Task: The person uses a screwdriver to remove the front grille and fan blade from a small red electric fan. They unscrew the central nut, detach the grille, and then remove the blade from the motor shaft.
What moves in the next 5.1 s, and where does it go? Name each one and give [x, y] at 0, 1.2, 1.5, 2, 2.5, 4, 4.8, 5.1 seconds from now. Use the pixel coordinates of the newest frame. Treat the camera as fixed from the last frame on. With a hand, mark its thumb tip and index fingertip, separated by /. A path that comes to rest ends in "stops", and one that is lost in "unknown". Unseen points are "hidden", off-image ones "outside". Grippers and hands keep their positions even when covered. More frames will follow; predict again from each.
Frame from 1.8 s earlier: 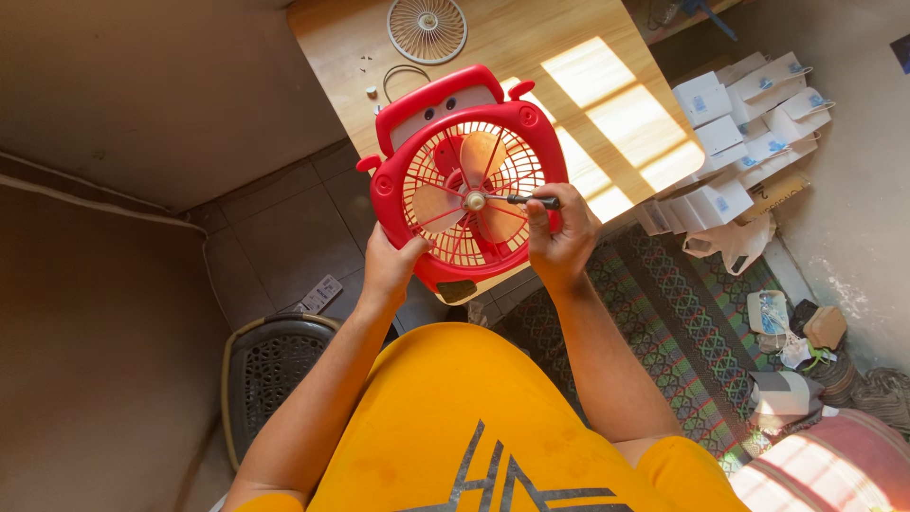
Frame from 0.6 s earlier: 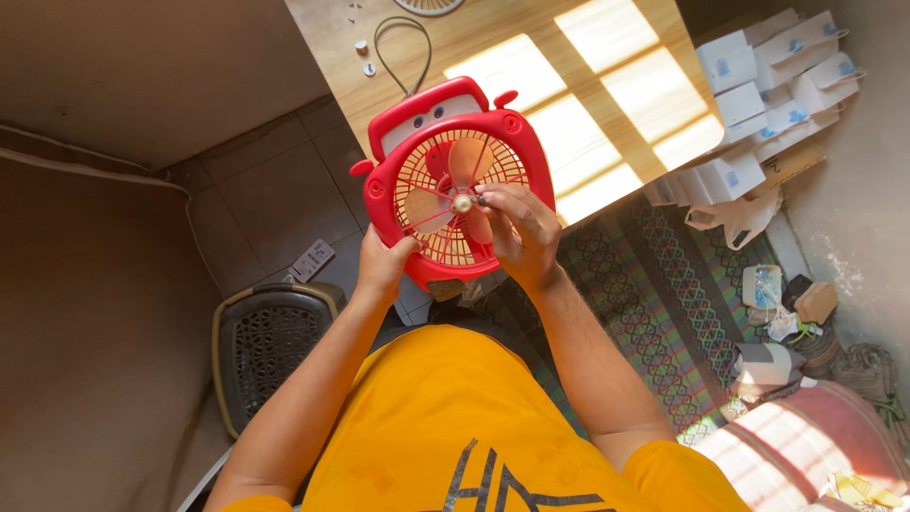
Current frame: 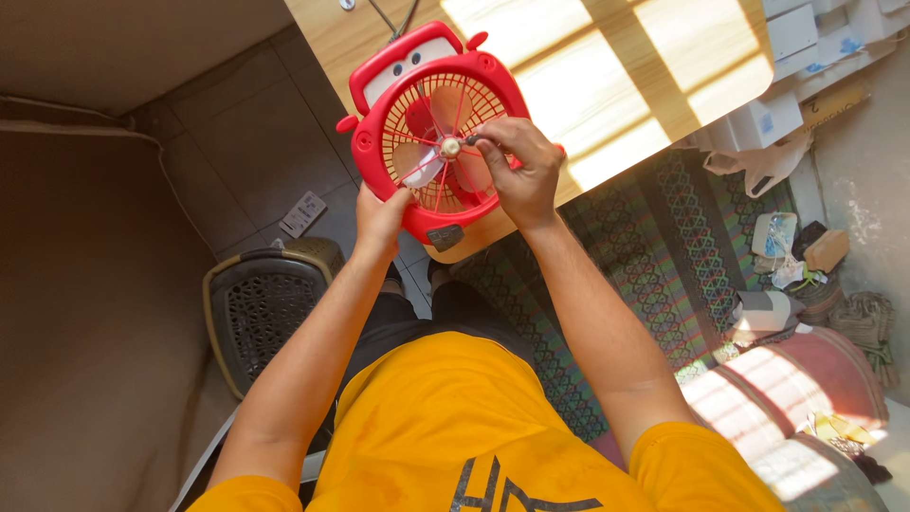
left hand: [410, 192]/[398, 168] [414, 194]/[398, 167] [417, 184]/[385, 158] [458, 154]/[457, 141] [458, 154]/[456, 143] [459, 153]/[454, 148] [479, 153]/[481, 138] [466, 150]/[473, 132]
right hand: [476, 139]/[481, 128] [476, 140]/[472, 128] [484, 151]/[486, 137] [483, 146]/[486, 138] [459, 151]/[460, 137] [472, 146]/[474, 134] [465, 143]/[475, 135] [464, 131]/[472, 128]

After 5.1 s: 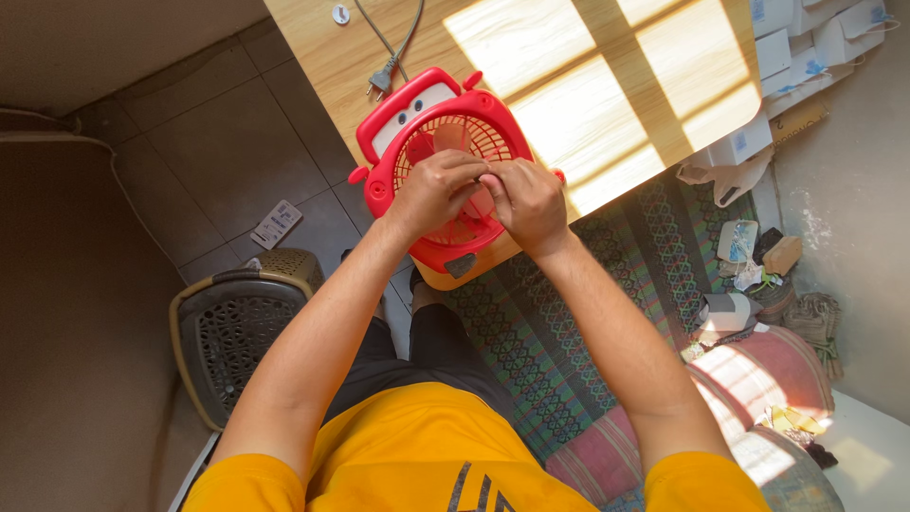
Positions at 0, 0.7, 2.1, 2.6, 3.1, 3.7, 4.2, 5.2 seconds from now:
red car-shaped electric fan: [449, 172] [448, 170] [456, 171] [438, 167] [438, 170] [439, 156] [433, 161] [426, 163]
small black-handled screwdriver: hidden [482, 172] [497, 171] [496, 172] [481, 171] [501, 191] [483, 180] [489, 185]
left hand: [477, 185]/[485, 168] [475, 188]/[485, 167] [407, 179]/[395, 160] [409, 197]/[389, 162] [416, 208]/[395, 171] [429, 215]/[381, 145] [417, 226]/[388, 189] [415, 224]/[380, 187]
right hand: [482, 173]/[490, 170] [486, 168]/[494, 161] [500, 169]/[509, 168] [498, 175]/[503, 174] [498, 181]/[494, 172] [504, 187]/[496, 204] [478, 180]/[477, 188] [498, 173]/[485, 201]

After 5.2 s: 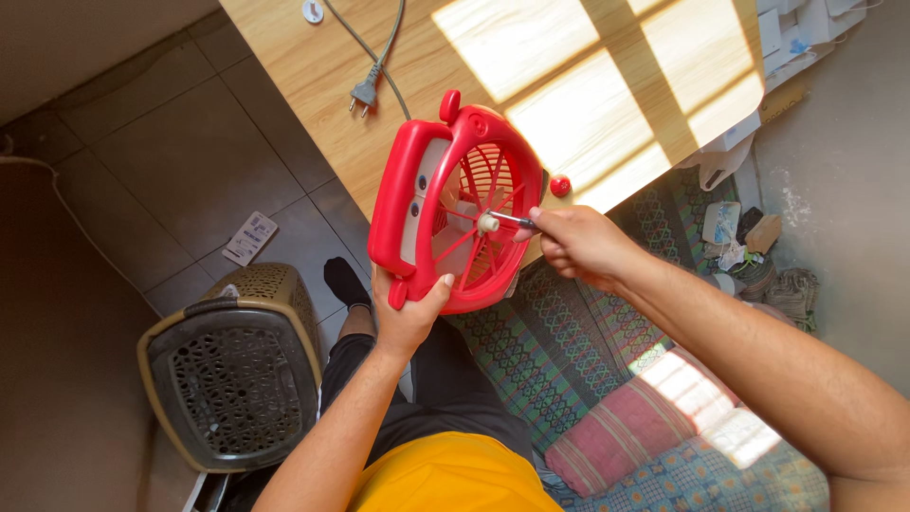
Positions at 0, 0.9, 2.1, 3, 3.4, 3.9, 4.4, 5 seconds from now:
small black-handled screwdriver: [523, 223] [521, 210] [508, 204] [505, 207] [496, 210] [504, 207] [492, 212] [499, 217]
left hand: [450, 277]/[408, 237] [438, 270]/[404, 233] [416, 265]/[391, 226] [416, 265]/[388, 218] [416, 262]/[387, 217] stops
right hand: [534, 211]/[519, 240] [525, 208]/[524, 205] [507, 206]/[523, 194] [503, 223]/[522, 199] [496, 221]/[507, 207] [510, 212]/[518, 194] [499, 221]/[499, 209] [507, 226]/[511, 212]

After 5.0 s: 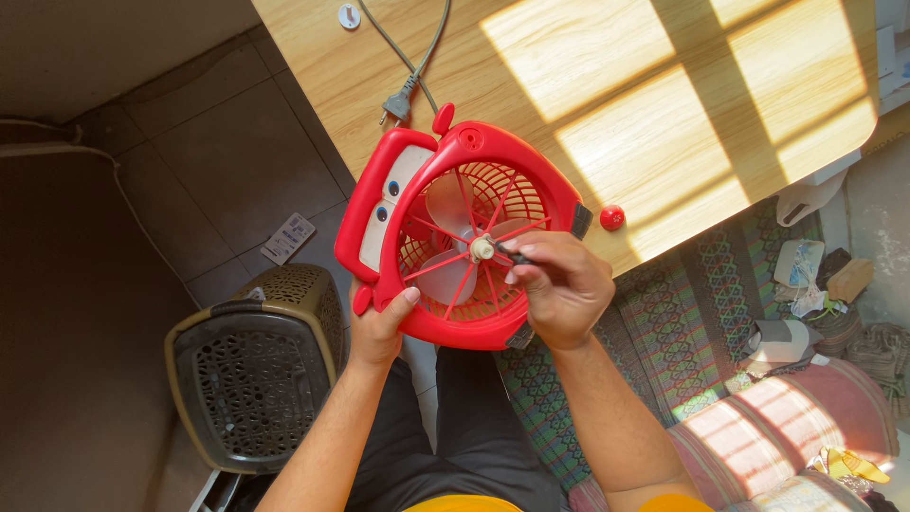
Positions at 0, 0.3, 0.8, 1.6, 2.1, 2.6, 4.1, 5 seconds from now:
small black-handled screwdriver: [510, 255] [515, 257] [514, 246] [509, 251] [509, 250] [510, 247] [522, 240] [537, 241]
left hand: [414, 293]/[389, 238] [413, 290]/[388, 237] [410, 295]/[386, 239] [408, 294]/[384, 240] [410, 294]/[386, 239] [409, 293]/[387, 236] [472, 255]/[479, 238] [481, 243]/[501, 231]
right hand: [518, 267]/[524, 250] [535, 264]/[519, 251] [535, 245]/[532, 239] [533, 260]/[519, 249] [524, 260]/[518, 241] [521, 257]/[518, 239] [530, 243]/[546, 229] [547, 244]/[567, 234]

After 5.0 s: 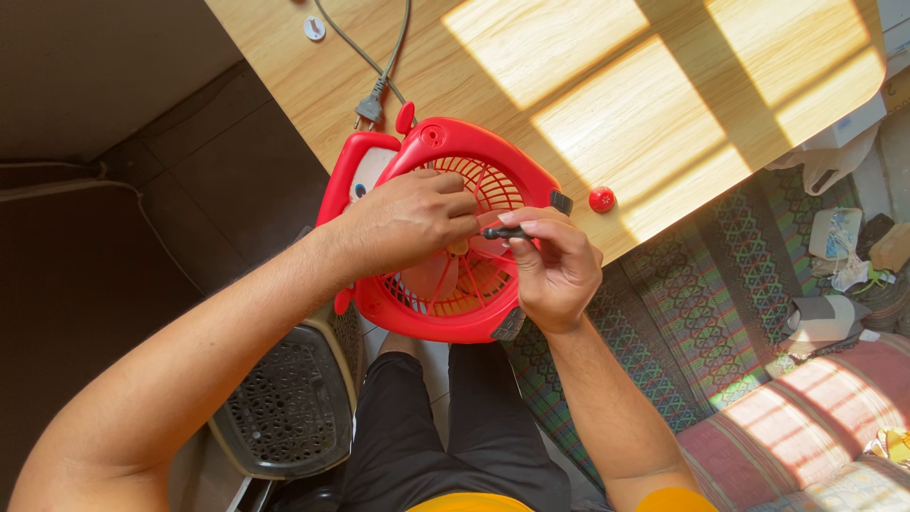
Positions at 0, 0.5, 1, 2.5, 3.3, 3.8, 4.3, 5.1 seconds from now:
small black-handled screwdriver: [500, 233] [528, 230] [524, 225] [513, 232] [507, 234] [508, 234] [491, 249] [491, 239]
left hand: [451, 240]/[470, 226] [450, 239]/[454, 232] [447, 243]/[445, 234] [445, 248]/[446, 235] [442, 247]/[451, 233] [444, 245]/[461, 232] [446, 249]/[457, 244] [453, 251]/[458, 240]
right hand: [512, 236]/[529, 224] [555, 227]/[571, 211] [550, 220]/[561, 206] [543, 233]/[557, 216] [537, 236]/[549, 222] [535, 233]/[546, 217] [493, 262]/[511, 247] [505, 244]/[509, 236]

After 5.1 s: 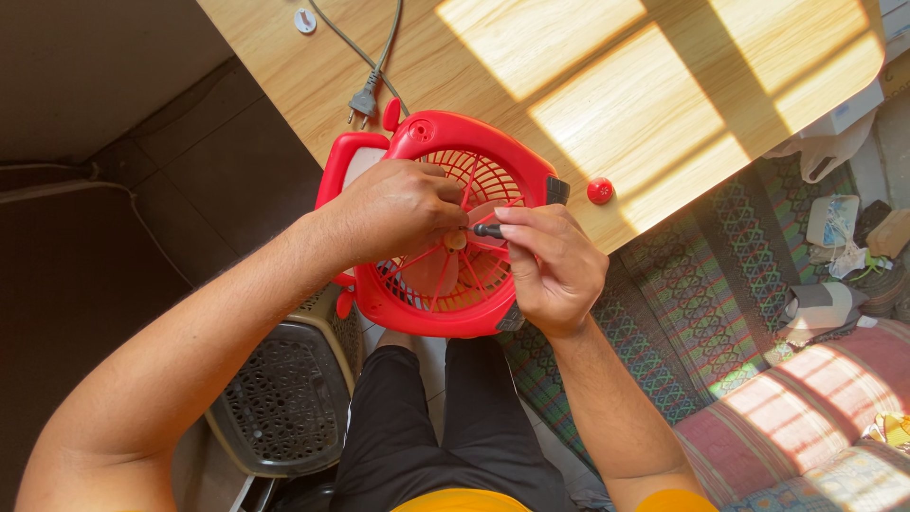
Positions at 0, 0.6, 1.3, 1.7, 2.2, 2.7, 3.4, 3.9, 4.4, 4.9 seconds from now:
small black-handled screwdriver: [488, 230] [492, 233] [488, 239] [489, 238] [489, 234] [494, 227] [492, 233] [498, 229] [510, 220] [560, 168]
left hand: [451, 244]/[455, 232] [451, 243]/[454, 230] [452, 244]/[454, 231] [451, 244]/[458, 232] [448, 243]/[453, 232] [446, 239]/[451, 229] [456, 240]/[464, 231] [451, 237]/[460, 231] [463, 238]/[469, 222] [438, 108]/[435, 99]
right hand: [502, 235]/[506, 227] [504, 231]/[512, 225] [496, 248]/[502, 240] [491, 254]/[500, 245] [499, 236]/[506, 230] [506, 224]/[511, 222] [505, 235]/[510, 230] [511, 226]/[524, 222] [531, 217]/[539, 212] [610, 161]/[624, 148]

